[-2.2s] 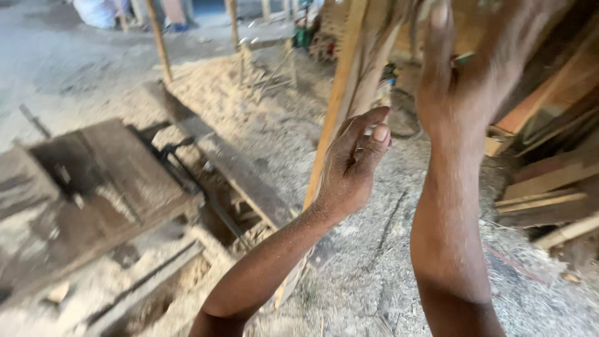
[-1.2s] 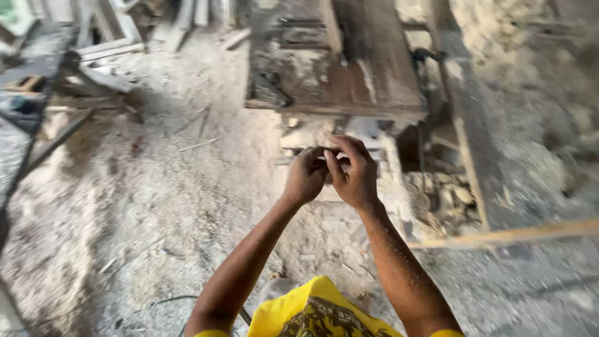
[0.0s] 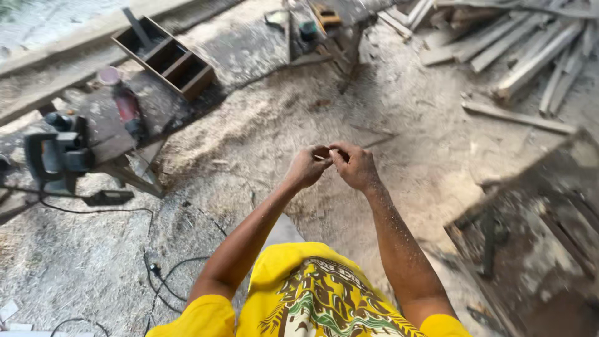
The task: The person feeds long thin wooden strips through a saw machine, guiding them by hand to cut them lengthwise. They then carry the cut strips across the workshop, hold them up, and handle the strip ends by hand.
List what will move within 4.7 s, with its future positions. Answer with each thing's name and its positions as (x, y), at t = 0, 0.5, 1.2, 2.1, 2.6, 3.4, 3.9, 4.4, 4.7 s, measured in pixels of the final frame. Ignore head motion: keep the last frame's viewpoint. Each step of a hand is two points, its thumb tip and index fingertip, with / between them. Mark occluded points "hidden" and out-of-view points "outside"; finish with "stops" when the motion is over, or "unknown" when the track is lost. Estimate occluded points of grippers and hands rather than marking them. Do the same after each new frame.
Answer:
long thin pale wooden strip: (56, 195) (56, 195) (56, 195) (56, 195) (56, 195) outside outside outside (404, 293)
left hand: (332, 158)/(330, 153) (276, 102)/(275, 102) (263, 67)/(263, 66) (346, 160)/(348, 160) outside outside outside (360, 296)/(378, 298) (366, 255)/(383, 238)
right hand: (333, 152)/(333, 144) (273, 96)/(272, 91) (260, 53)/(259, 53) (353, 152)/(358, 149) outside outside outside (340, 332)/outside (398, 224)/(416, 238)

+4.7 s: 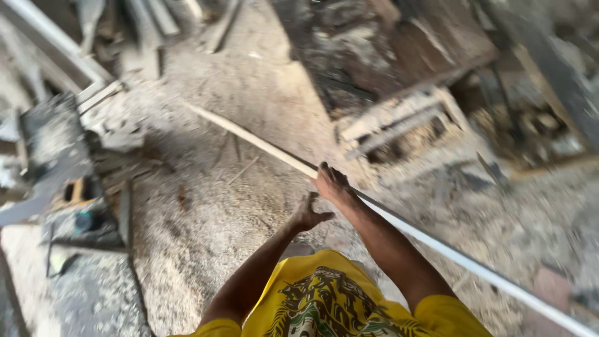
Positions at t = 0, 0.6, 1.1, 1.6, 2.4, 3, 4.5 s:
long thin pale wooden strip: (374, 206) (247, 117) (252, 73) (239, 29) outside (305, 3) outside
left hand: (333, 215)/(319, 192) (253, 107)/(254, 117) (217, 2)/(218, 17) outside outside outside outside
right hand: (307, 177)/(323, 162) (250, 99)/(257, 109) (248, 78)/(253, 66) (209, 0)/outside outside outside outside

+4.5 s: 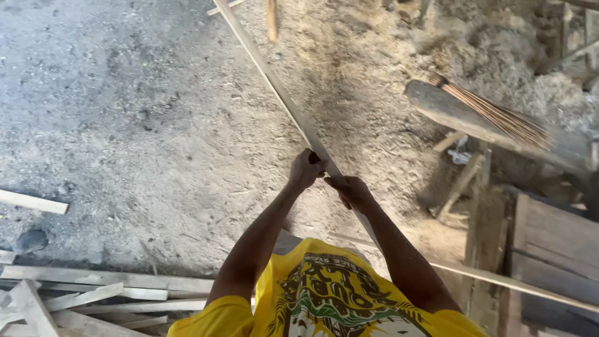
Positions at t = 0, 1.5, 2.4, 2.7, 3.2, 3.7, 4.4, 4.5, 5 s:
long thin pale wooden strip: (323, 157) (177, 47) (52, 36) (33, 12) outside outside outside outside outside
left hand: (327, 159)/(321, 159) (179, 54)/(182, 57) (41, 36)/(48, 41) (28, 13)/(34, 20) outside outside outside outside outside
right hand: (327, 180)/(334, 194) (191, 62)/(209, 69) (75, 50)/(89, 48) (55, 27)/(67, 25) outside outside outside outside outside

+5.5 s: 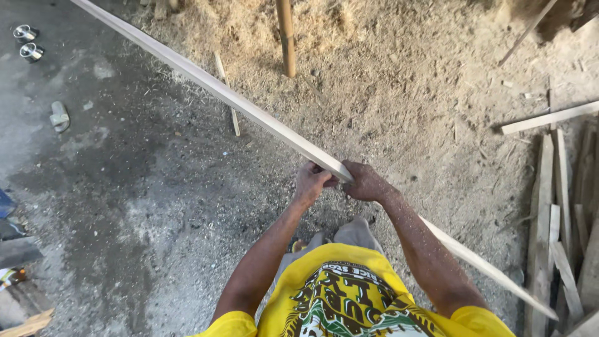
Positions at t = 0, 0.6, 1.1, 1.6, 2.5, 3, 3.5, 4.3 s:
long thin pale wooden strip: (329, 164) (344, 172) (352, 177) (344, 171) (349, 177) (348, 176) (350, 177) (351, 172)
left hand: (330, 172)/(332, 166) (345, 180)/(346, 173) (351, 185)/(350, 177) (341, 180)/(338, 181) (343, 181)/(342, 182) (344, 183)/(344, 184) (345, 184)/(345, 186) (348, 180)/(347, 178)
right hand: (346, 186)/(341, 171) (358, 191)/(356, 177) (364, 203)/(364, 179) (343, 190)/(346, 174) (351, 200)/(360, 178) (351, 202)/(360, 178) (353, 204)/(363, 177) (353, 198)/(369, 170)

